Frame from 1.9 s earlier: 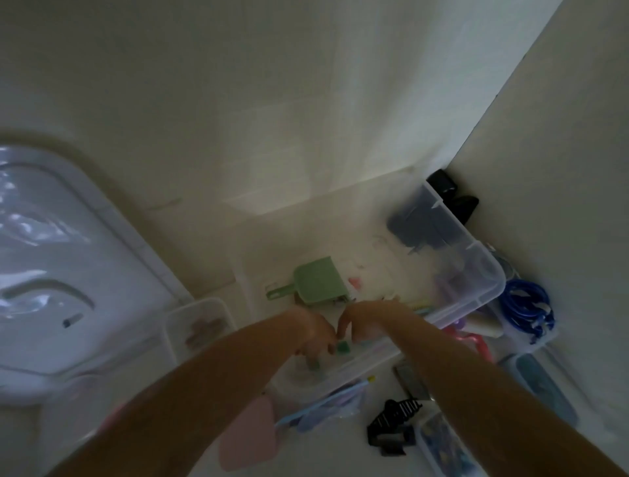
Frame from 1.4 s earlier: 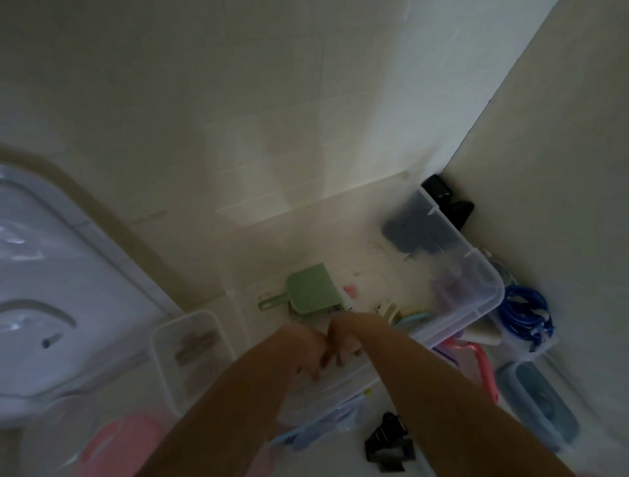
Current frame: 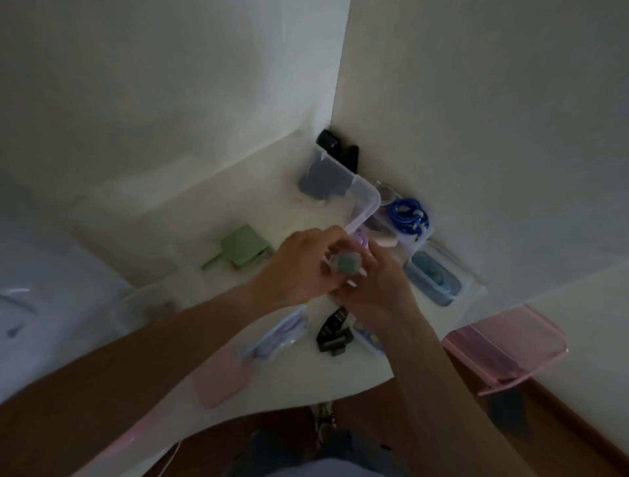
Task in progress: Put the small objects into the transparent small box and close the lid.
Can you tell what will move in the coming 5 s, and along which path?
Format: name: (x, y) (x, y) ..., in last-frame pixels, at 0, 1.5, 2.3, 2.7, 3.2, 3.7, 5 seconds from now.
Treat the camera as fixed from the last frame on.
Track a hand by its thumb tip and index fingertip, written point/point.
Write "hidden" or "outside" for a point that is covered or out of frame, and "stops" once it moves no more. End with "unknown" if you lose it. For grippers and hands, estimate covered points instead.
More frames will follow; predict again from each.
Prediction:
small green and pink clips: (345, 263) (144, 409) hidden hidden (85, 305) (85, 348) (19, 369)
round transparent jar: hidden (13, 438) (3, 396) (38, 362) (63, 355) (68, 347) outside
round transparent jar lid: hidden (8, 429) outside (20, 342) (32, 230) (35, 265) outside
left hand: (351, 274)/(353, 247) (42, 429)/(42, 440) outside (108, 383)/(27, 341) (111, 386)/(43, 323) (119, 369)/(45, 317) outside/(73, 314)
right hand: (366, 242)/(340, 246) (114, 395)/(112, 387) outside/(60, 339) outside/(90, 305) outside/(41, 265) outside/(29, 277) (67, 354)/outside

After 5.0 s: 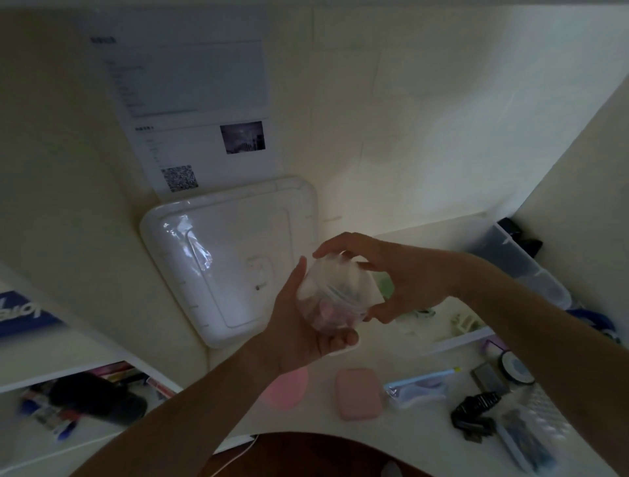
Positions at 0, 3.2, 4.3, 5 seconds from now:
small green and pink clips: (329, 313) (236, 371) hidden hidden
round transparent jar: (332, 303) (236, 369) hidden hidden
round transparent jar lid: (341, 285) (235, 363) hidden hidden
round pink container: (285, 387) (292, 363) hidden hidden
green mini dustpan: (384, 285) (384, 285) (384, 285) (405, 280)
cream claw hair clip: (465, 323) (465, 323) (465, 323) (459, 302)
left hand: (312, 258)/(367, 294) (242, 383)/(227, 392) (427, 299)/(427, 274) (404, 284)/(401, 279)
right hand: (372, 317)/(327, 251) (299, 394)/(288, 365) (500, 308)/(477, 294) (458, 300)/(450, 286)

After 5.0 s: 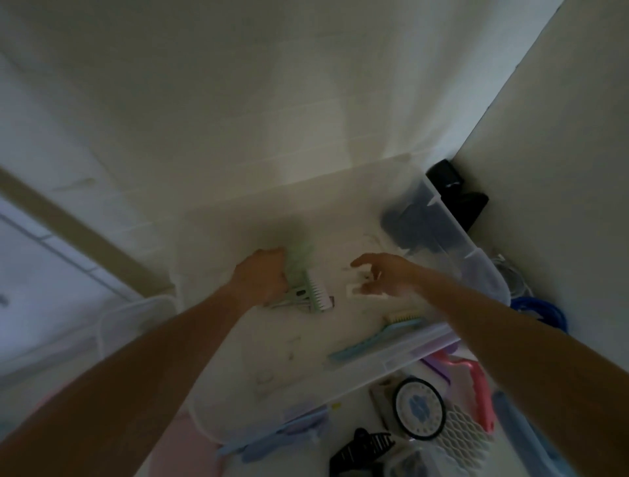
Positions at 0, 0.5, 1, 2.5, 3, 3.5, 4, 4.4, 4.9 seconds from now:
green mini dustpan: (297, 261) (291, 251) (322, 248) (363, 259) stops
green mini brush: (309, 295) (296, 289) (362, 265) hidden hidden hidden hidden hidden hidden
small flat clear case: hidden hidden (293, 300) (268, 250) (263, 252) (360, 291) (435, 352) outside (559, 438)
cream claw hair clip: (366, 291) (376, 268) (387, 245) (313, 343) (313, 343) (313, 343) (313, 343) (313, 343) hidden
left hand: (279, 276)/(280, 265) (278, 271)/(275, 264) (308, 267)/(313, 251) (278, 242)/(273, 261) (279, 257)/(269, 260) (360, 257)/(352, 288) (422, 332)/(422, 335) outside (552, 464)/(558, 435)
right hand: (361, 292)/(355, 270) (310, 291)/(325, 279) (379, 263)/(390, 257) (310, 303)/(309, 297) (309, 273)/(303, 268) (359, 291)/(352, 283) (450, 367)/(437, 341) outside (587, 466)/(572, 434)

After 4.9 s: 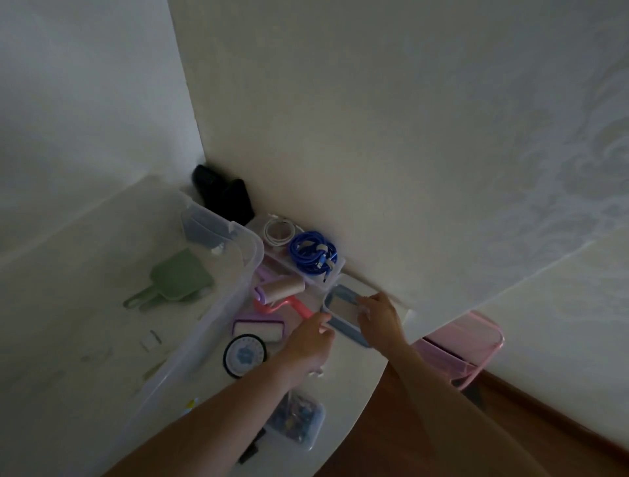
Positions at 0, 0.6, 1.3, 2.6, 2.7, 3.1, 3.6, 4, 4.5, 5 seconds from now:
small flat clear case: (347, 309) (355, 312) (357, 325) hidden hidden hidden hidden hidden hidden hidden
clear rectangular tub: (349, 316) (349, 316) (359, 316) (367, 320) (364, 322) (358, 319) (360, 313) (360, 313) (355, 314) (367, 307)
blue-grey rectangular lid: (349, 318) (349, 318) (359, 314) (363, 320) (361, 321) (358, 321) (360, 319) (355, 315) (354, 306) (368, 303)
left hand: (328, 327)/(332, 308) (332, 308)/(327, 291) (328, 316)/(329, 308) (337, 302)/(333, 315) (335, 310)/(336, 315) (326, 314)/(334, 322) (347, 326)/(346, 298) (336, 316)/(345, 300) (326, 317)/(335, 302) (167, 427)/(195, 390)
right hand: (365, 313)/(354, 301) (392, 302)/(401, 291) (389, 312)/(386, 312) (378, 353)/(381, 341) (368, 354)/(381, 330) (358, 353)/(372, 307) (355, 330)/(373, 303) (351, 330)/(370, 303) (336, 328)/(355, 293) (256, 428)/(266, 408)

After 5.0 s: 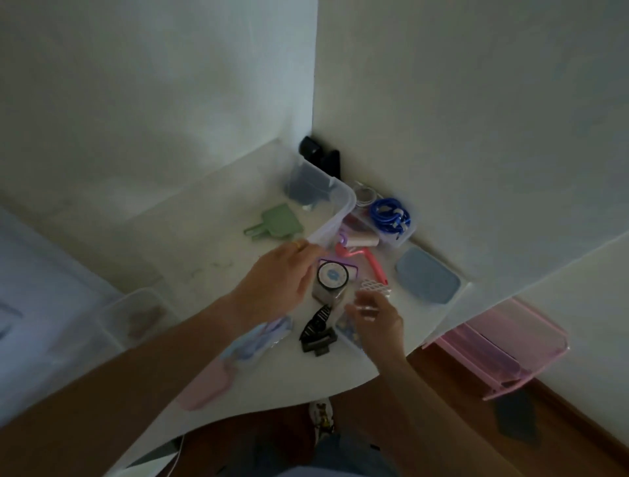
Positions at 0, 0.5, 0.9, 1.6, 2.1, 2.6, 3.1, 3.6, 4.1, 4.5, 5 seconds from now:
curved black claw hair clip: (316, 324) (324, 314) (322, 314) (204, 274) (158, 319) (130, 346) (145, 330) (110, 328) (158, 306) (158, 304) (155, 318)
rectangular black claw hair clip: (319, 342) (329, 335) (321, 343) (226, 262) (178, 313) (148, 351) (161, 339) (133, 305) (135, 349) (134, 348) (138, 365)
clear box with white-rimmed hinged lid: (140, 319) (140, 319) (140, 319) (140, 319) (140, 319) (157, 302) (154, 315) (124, 323) (112, 332) (118, 332) (119, 335)
left hand: (311, 267)/(323, 257) (313, 334)/(312, 301) (311, 328)/(316, 303) (145, 283)/(149, 273) (103, 332)/(111, 331) (136, 323)/(129, 312) (137, 333)/(123, 302) (112, 339)/(93, 332) (94, 354)/(69, 328) (99, 356)/(102, 342) (92, 348)/(106, 342)
right hand: (346, 307)/(353, 298) (320, 347)/(318, 350) (316, 331)/(316, 329) (178, 267)/(192, 261) (133, 311)/(144, 311) (96, 340)/(117, 340) (121, 324)/(131, 327) (82, 316)/(96, 291) (125, 312)/(147, 300) (130, 306)/(149, 296) (109, 325)/(149, 310)

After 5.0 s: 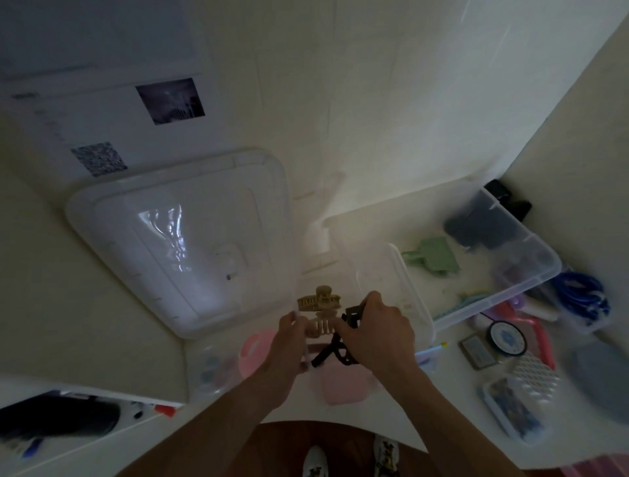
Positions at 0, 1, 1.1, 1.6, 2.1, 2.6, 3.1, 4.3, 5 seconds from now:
curved black claw hair clip: (354, 316) hidden hidden (353, 323) (359, 316) (386, 294) (420, 267) (408, 284) (340, 288)
rectangular black claw hair clip: (330, 351) (318, 341) (315, 340) (322, 338) (330, 346) (333, 344) (343, 345) (331, 325) (337, 327)
clear box with white-rimmed hinged lid: (325, 319) (328, 321) (324, 320) (336, 318) (340, 320) (338, 321) (352, 310) (361, 274) (334, 300)
left hand: (309, 322)/(312, 319) (309, 314)/(317, 317) (306, 314)/(315, 317) (319, 324)/(316, 315) (324, 318)/(324, 315) (320, 318)/(316, 314) (327, 313)/(320, 302) (311, 293)/(309, 291) (311, 290)/(316, 296)
right hand: (332, 311)/(362, 310) (317, 316)/(332, 322) (318, 326)/(328, 326) (356, 315)/(363, 296) (336, 333)/(353, 314) (346, 348)/(332, 322) (388, 279)/(390, 265) (412, 288)/(411, 276) (346, 292)/(331, 268)

